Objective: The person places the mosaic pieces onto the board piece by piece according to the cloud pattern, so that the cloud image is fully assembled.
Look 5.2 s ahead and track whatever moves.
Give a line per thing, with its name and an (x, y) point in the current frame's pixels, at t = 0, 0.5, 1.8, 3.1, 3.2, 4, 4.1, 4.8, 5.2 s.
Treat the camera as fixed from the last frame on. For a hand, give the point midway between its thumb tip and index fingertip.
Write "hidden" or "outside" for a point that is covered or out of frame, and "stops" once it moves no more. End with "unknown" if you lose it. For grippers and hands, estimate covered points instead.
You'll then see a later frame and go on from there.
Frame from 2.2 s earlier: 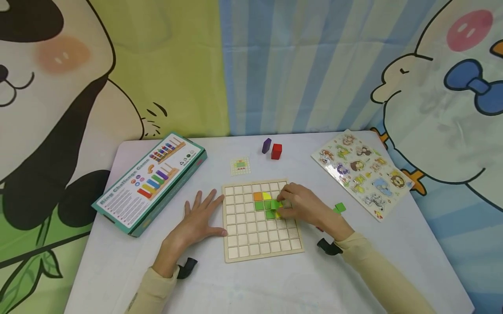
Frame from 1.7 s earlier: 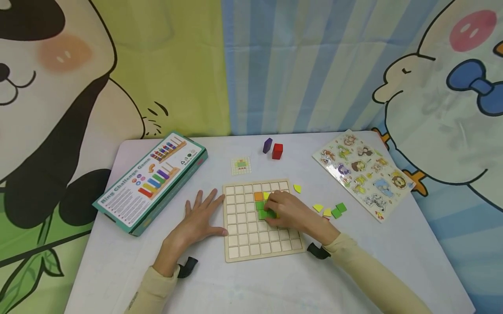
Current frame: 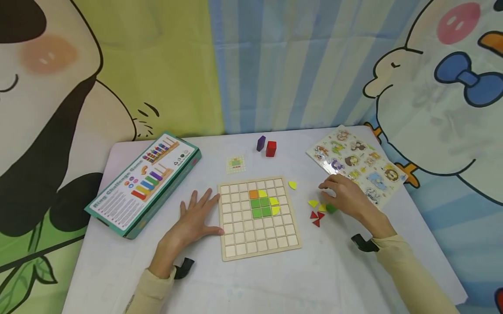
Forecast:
yellow quarter-circle tile: (292, 185) (292, 185) (283, 184) (244, 197) stops
right hand: (320, 194) (310, 189) (283, 187) (244, 197) (244, 196) (302, 188) (314, 192) (335, 205) (338, 207)

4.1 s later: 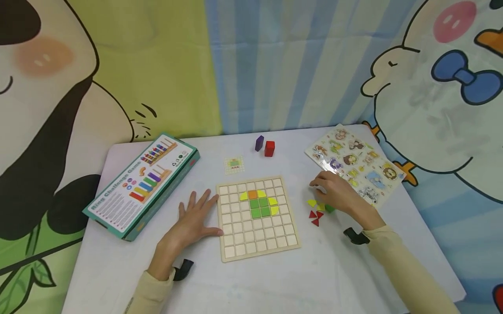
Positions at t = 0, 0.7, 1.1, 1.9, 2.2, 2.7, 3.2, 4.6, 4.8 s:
green square tile: hidden (335, 202) (336, 202) (275, 193) (251, 202) (246, 205) stops
right hand: (312, 191) (334, 205) (337, 206) (273, 196) (248, 203) (243, 207) (242, 208) (330, 208) (332, 209)

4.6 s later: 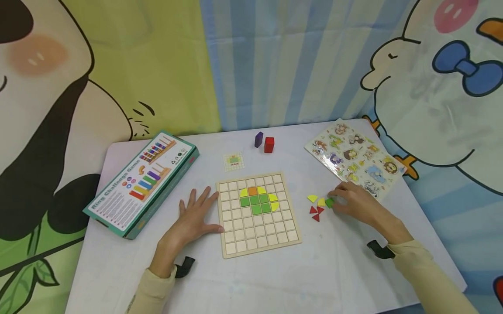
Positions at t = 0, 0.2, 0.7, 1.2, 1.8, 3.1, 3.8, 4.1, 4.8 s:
green square tile: (329, 202) (330, 203) (327, 200) (298, 191) (248, 208) stops
yellow quarter-circle tile: (312, 198) (312, 198) (312, 198) (312, 198) (312, 198) hidden (312, 197) (312, 197) (286, 187)
right hand: (330, 204) (332, 205) (331, 205) (301, 196) (249, 209) (280, 192) (314, 199) (313, 201) (287, 189)

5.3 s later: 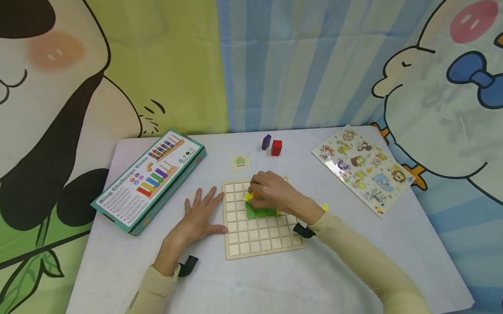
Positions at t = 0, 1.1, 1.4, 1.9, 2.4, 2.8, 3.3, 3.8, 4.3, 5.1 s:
yellow quarter-circle tile: (248, 197) (241, 206) stops
yellow quarter-circle tile: (325, 208) (325, 208) (325, 208) (325, 208) (326, 206) (323, 204) (321, 202) (313, 197) (265, 199) (243, 213)
right hand: (248, 198) (241, 206) (256, 197) (309, 194) (325, 209) (322, 207) (321, 207) (314, 201) (266, 202) (243, 215)

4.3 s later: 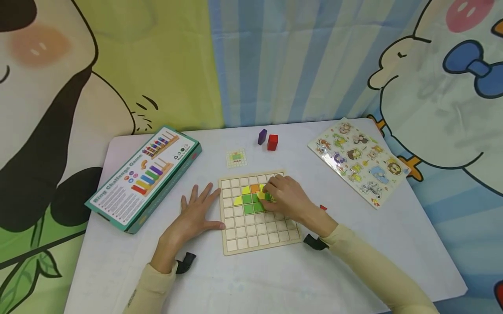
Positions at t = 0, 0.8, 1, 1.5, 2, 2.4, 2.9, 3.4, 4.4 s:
yellow quarter-circle tile: (261, 195) (239, 210) stops
red triangle tile: (323, 208) (323, 208) (323, 208) (323, 208) (323, 208) (323, 207) (323, 207) (323, 205) (276, 203)
right hand: (262, 198) (239, 212) (238, 212) (238, 212) (262, 197) (309, 194) (323, 208) (323, 209) (276, 207)

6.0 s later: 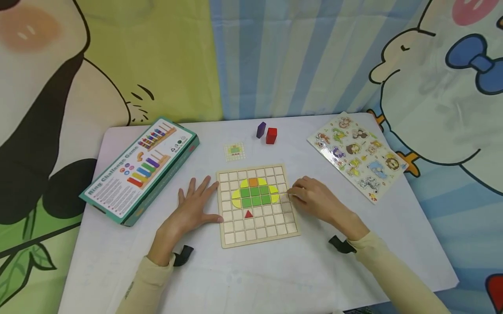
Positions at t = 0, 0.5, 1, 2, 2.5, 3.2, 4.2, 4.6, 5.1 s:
red triangle tile: (313, 204) (312, 204) (312, 203) (258, 212) stops
right hand: (288, 198) (312, 205) (311, 206) (256, 214) (255, 215) (257, 214) (302, 205) (317, 216) (314, 212)

